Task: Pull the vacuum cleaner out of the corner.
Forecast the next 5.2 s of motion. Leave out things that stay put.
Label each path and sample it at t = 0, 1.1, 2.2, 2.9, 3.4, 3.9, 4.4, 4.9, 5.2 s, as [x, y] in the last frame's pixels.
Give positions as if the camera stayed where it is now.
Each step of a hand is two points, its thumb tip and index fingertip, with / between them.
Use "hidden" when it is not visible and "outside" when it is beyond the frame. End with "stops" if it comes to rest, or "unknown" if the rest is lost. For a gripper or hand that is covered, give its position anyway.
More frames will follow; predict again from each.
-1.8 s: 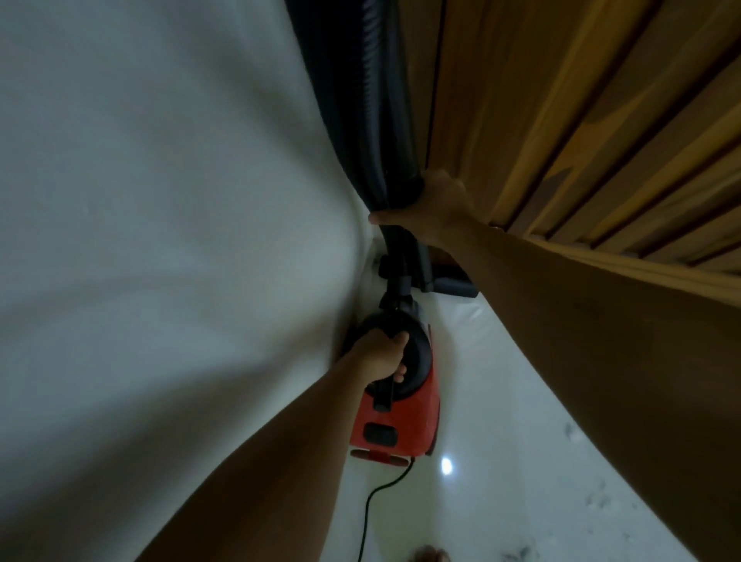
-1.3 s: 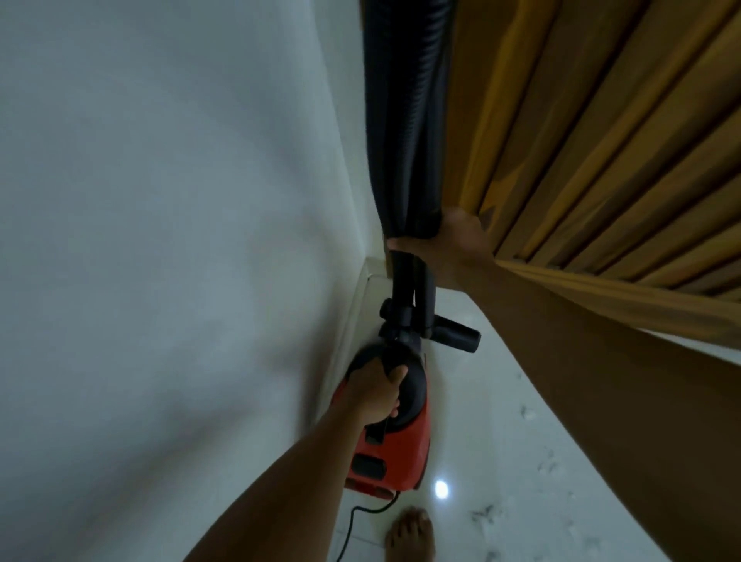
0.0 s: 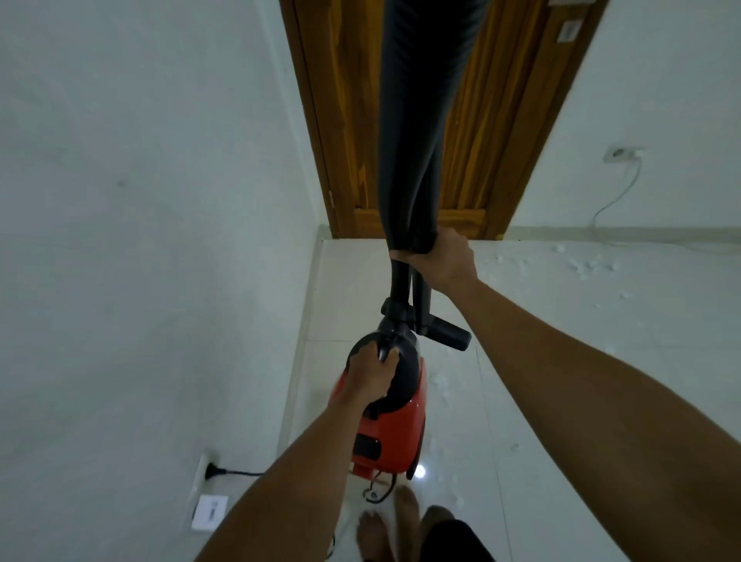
red and black vacuum cleaner body: [384, 406] outside outside outside outside outside outside outside outside
black vacuum wand with floor head and hose: [424, 232] outside outside outside outside outside outside outside outside
left hand: [394, 349]/[389, 350] outside outside outside outside outside outside outside outside
right hand: [391, 253]/[413, 246] outside outside outside outside outside outside outside outside

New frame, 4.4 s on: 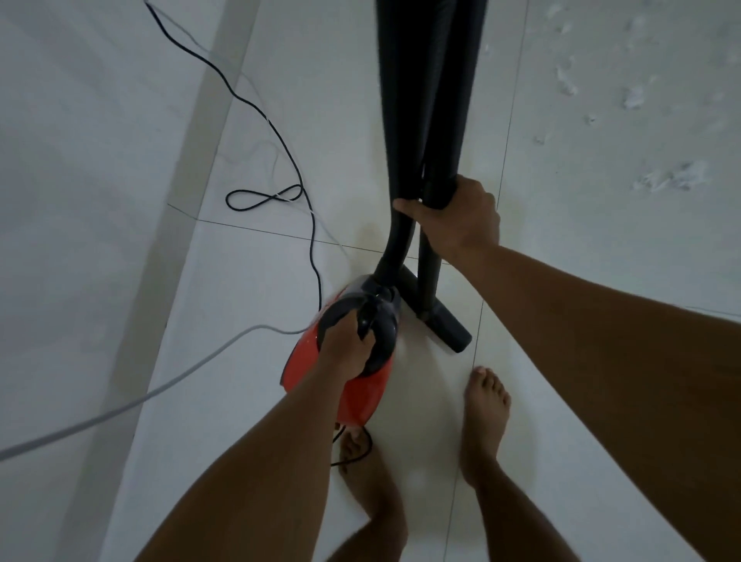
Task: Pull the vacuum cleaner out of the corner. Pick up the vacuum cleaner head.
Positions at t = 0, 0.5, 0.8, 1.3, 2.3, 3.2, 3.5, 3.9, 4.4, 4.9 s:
red and black vacuum cleaner body: [347, 353] [430, 348] [441, 348] [452, 338] [453, 345] stops
black vacuum wand with floor head and hose: [438, 191] [527, 183] [535, 185] [557, 182] [563, 193] [554, 187] [606, 130] [669, 85] hidden hidden
left hand: [371, 328]/[363, 318] [452, 317]/[436, 301] [466, 317]/[446, 302] [475, 330]/[442, 289] [415, 382]/[432, 312] [604, 158]/[572, 109] [697, 40]/[661, 24] [705, 58]/[682, 43] outside unknown
right hand: [395, 197]/[427, 189] [485, 183]/[517, 176] [500, 187]/[524, 181] [518, 185]/[539, 179] [521, 195]/[546, 185] [512, 199]/[531, 197] [532, 191]/[555, 169] unknown

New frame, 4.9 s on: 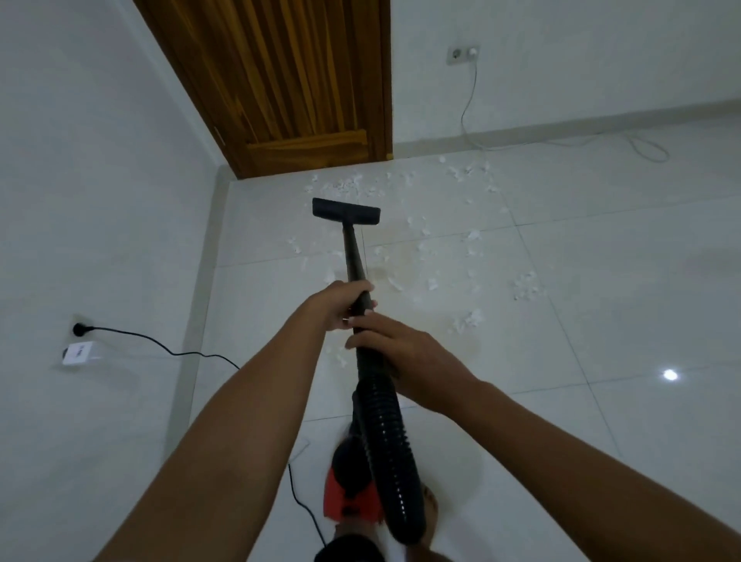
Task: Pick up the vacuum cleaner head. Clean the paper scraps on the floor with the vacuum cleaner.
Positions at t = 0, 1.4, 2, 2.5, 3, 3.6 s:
black vacuum wand with floor head and hose: [360, 295] [326, 298] [291, 337] [265, 364] [281, 393] [293, 410]
left hand: [374, 288]/[368, 297] [331, 289]/[331, 281] [304, 332]/[306, 329] [287, 372]/[289, 363] [302, 392]/[296, 378] [308, 414]/[297, 390]
right hand: [374, 361]/[350, 340] [324, 361]/[333, 343] [280, 405]/[284, 397] [234, 441]/[247, 418] [258, 460]/[275, 432] [261, 494]/[288, 456]

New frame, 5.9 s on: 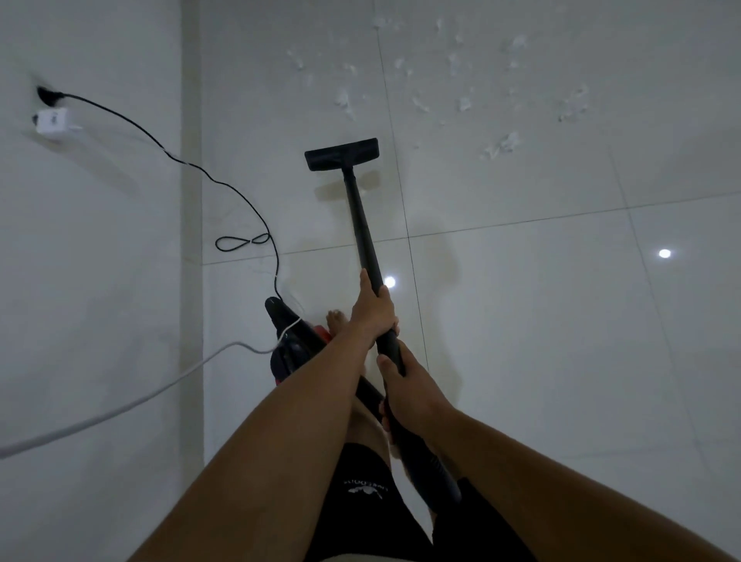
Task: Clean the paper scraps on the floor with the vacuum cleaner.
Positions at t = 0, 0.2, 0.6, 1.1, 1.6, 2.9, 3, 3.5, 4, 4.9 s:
black vacuum wand with floor head and hose: [373, 272] [381, 294] [389, 304] [392, 310] [395, 346] [391, 320] [390, 314] [386, 287] [386, 275] [364, 233]
left hand: [387, 289]/[363, 268] [393, 310]/[374, 291] [398, 311]/[375, 292] [397, 308]/[377, 287] [402, 348]/[383, 325] [400, 333]/[381, 314] [398, 327]/[379, 309] [396, 302]/[377, 285] [396, 289]/[376, 273] [375, 247]/[357, 237]
right hand: [381, 342]/[391, 327] [392, 367]/[395, 367] [392, 369]/[395, 359] [400, 379]/[398, 362] [399, 418]/[396, 405] [393, 383]/[393, 381] [390, 377]/[390, 375] [395, 349]/[396, 338] [395, 333]/[392, 327] [375, 289]/[377, 280]

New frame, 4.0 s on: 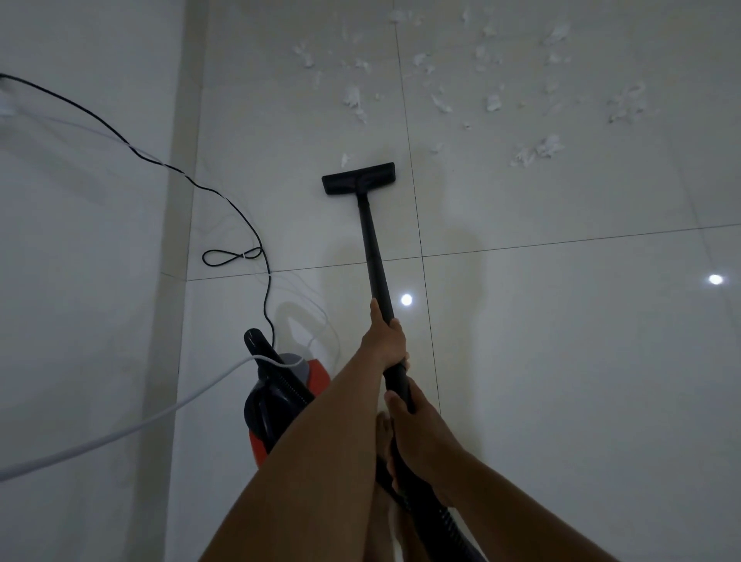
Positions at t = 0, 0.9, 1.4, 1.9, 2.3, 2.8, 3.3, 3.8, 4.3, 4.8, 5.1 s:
black vacuum wand with floor head and hose: [382, 301] [357, 244] [335, 201] [319, 167] [309, 165] [291, 121] [296, 96] [275, 82] [266, 79] stops
left hand: [397, 321]/[372, 297] [371, 263]/[350, 248] [349, 221]/[330, 209] [334, 190]/[314, 179] [319, 179]/[303, 170] [305, 142]/[289, 133] [313, 121]/[297, 117] [294, 110]/[284, 102] [285, 104]/[272, 101] stops
right hand: [389, 390]/[387, 378] [366, 321]/[371, 307] [339, 271]/[339, 263] [322, 224]/[330, 220] unknown

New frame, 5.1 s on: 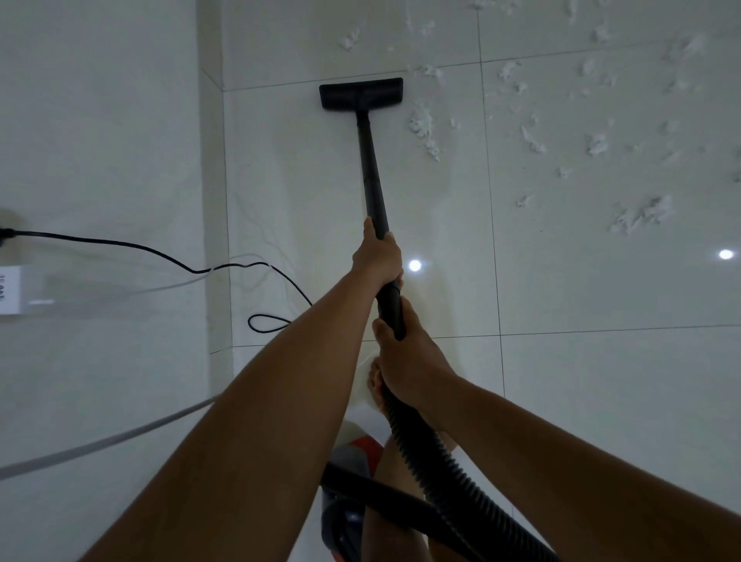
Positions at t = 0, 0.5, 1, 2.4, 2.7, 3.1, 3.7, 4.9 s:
black vacuum wand with floor head and hose: [379, 224] [381, 232] [392, 218] [348, 82] [345, 47] outside outside outside
left hand: [387, 235]/[367, 217] [387, 238]/[367, 219] [399, 230]/[377, 212] [361, 111]/[340, 101] [358, 82]/[338, 72] [364, 26]/[343, 18] outside outside
right hand: [379, 319]/[389, 293] [385, 321]/[392, 297] [402, 308]/[408, 281] [345, 139]/[360, 128] [348, 92]/[361, 92] [358, 41]/[369, 38] outside outside

